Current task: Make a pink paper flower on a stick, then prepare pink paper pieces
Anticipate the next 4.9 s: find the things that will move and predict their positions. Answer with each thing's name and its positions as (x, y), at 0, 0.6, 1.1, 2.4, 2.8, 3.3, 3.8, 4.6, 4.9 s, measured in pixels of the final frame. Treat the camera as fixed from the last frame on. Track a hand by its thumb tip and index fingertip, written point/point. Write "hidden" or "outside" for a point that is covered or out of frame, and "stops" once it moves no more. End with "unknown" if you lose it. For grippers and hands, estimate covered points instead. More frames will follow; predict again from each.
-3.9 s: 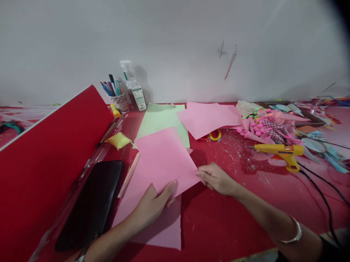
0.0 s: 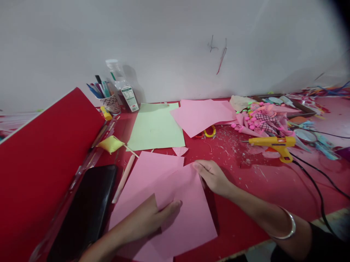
pink paper sheet for folding: (186, 209) (178, 195) (200, 212) (188, 187) (187, 208) (193, 199) (192, 211) (184, 195) (191, 191)
left hand: (181, 200)/(186, 209) (174, 193)/(175, 178) (180, 189)/(176, 202) (166, 176)/(171, 174) (174, 180)/(166, 187) (152, 179)/(159, 175) (179, 185)/(174, 194) (165, 179)/(163, 186) (178, 177)/(175, 180)
right hand: (193, 164)/(202, 177) (191, 170)/(189, 179) (191, 186)/(194, 189) (191, 174)/(195, 177) (188, 180)/(197, 186) (205, 175)/(208, 181) (194, 177)/(193, 183) (199, 174)/(199, 175) (187, 175)/(196, 179)

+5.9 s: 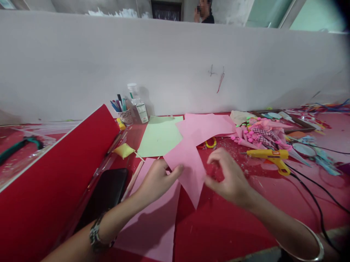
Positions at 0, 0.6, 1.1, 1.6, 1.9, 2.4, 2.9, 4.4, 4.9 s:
pink paper sheet for folding: (189, 169) (198, 182) (200, 189) (202, 192) (203, 194) (215, 193) (220, 195) (208, 188) (203, 185)
pink paper half sheet: hidden hidden hidden hidden hidden (184, 210) (188, 205) (177, 195) (177, 195)
left hand: (183, 167)/(177, 182) (200, 191)/(185, 188) (164, 174)/(154, 186) (186, 176)/(190, 168) (191, 174)/(191, 167) (192, 186)/(193, 172) (196, 200)/(199, 180) unknown
right hand: (203, 173)/(208, 164) (194, 201)/(184, 184) (223, 162)/(225, 171) (220, 171)/(220, 158) (222, 178)/(216, 170) (227, 185)/(225, 174) (234, 199)/(229, 191) (228, 193)/(222, 198) (205, 183)/(211, 186)

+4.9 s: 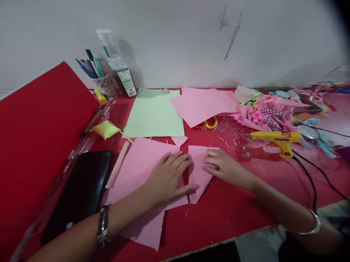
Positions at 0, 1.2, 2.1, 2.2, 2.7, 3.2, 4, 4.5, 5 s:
left hand: (197, 187)/(194, 162) (197, 189)/(194, 157) (195, 195)/(194, 165) (195, 197)/(195, 168) (195, 199)/(195, 165) (193, 200)/(200, 170) (194, 200)/(200, 169) (195, 196)/(199, 167) (194, 202)/(199, 166)
right hand: (203, 167)/(208, 170) (199, 161)/(204, 165) (199, 160)/(204, 165) (200, 160)/(204, 165) (200, 160)/(204, 165) (200, 160)/(204, 165) (195, 189)/(193, 160) (194, 188)/(194, 160) (198, 191)/(194, 160)

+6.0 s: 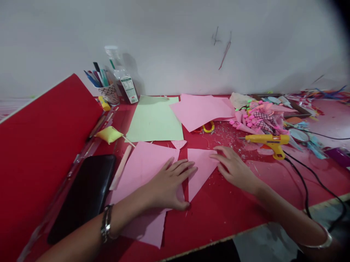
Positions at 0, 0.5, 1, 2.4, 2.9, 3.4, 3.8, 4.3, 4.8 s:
pink paper sheet for folding: (200, 168) (205, 167) (202, 196) (197, 167) stops
left hand: (188, 207)/(198, 168) (198, 184)/(201, 168) (185, 167)/(193, 165) (185, 179)/(184, 174) (188, 188)/(201, 182) (181, 187)/(194, 180) (172, 189)/(185, 181) (170, 189)/(186, 182) (166, 188)/(183, 183)
right hand: (220, 164)/(211, 156) (216, 167)/(215, 172) (225, 181)/(211, 180) (203, 175)/(207, 176) (204, 170)/(207, 173) (204, 171)/(206, 172) (207, 176)/(194, 168) (214, 182)/(199, 178) (231, 181)/(214, 177)

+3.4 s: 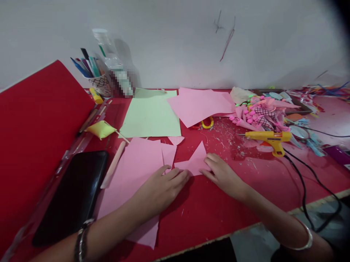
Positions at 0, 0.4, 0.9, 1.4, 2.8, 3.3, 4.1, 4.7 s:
pink paper sheet for folding: (195, 162) (194, 163) (195, 164) (195, 164) (199, 171) (199, 174) (197, 172) (190, 168)
left hand: (177, 185)/(191, 178) (167, 188)/(182, 180) (165, 187)/(183, 180) (161, 187)/(179, 181) (182, 172)/(185, 165) (181, 169)/(186, 162) (186, 174)/(195, 167) (190, 182)/(203, 175)
right hand: (202, 169)/(204, 170) (205, 174)/(191, 166) (212, 180)/(197, 176) (229, 179)/(212, 175) (200, 153)/(194, 155) (199, 158)/(196, 158) (210, 167)/(203, 159) (214, 177)/(211, 165)

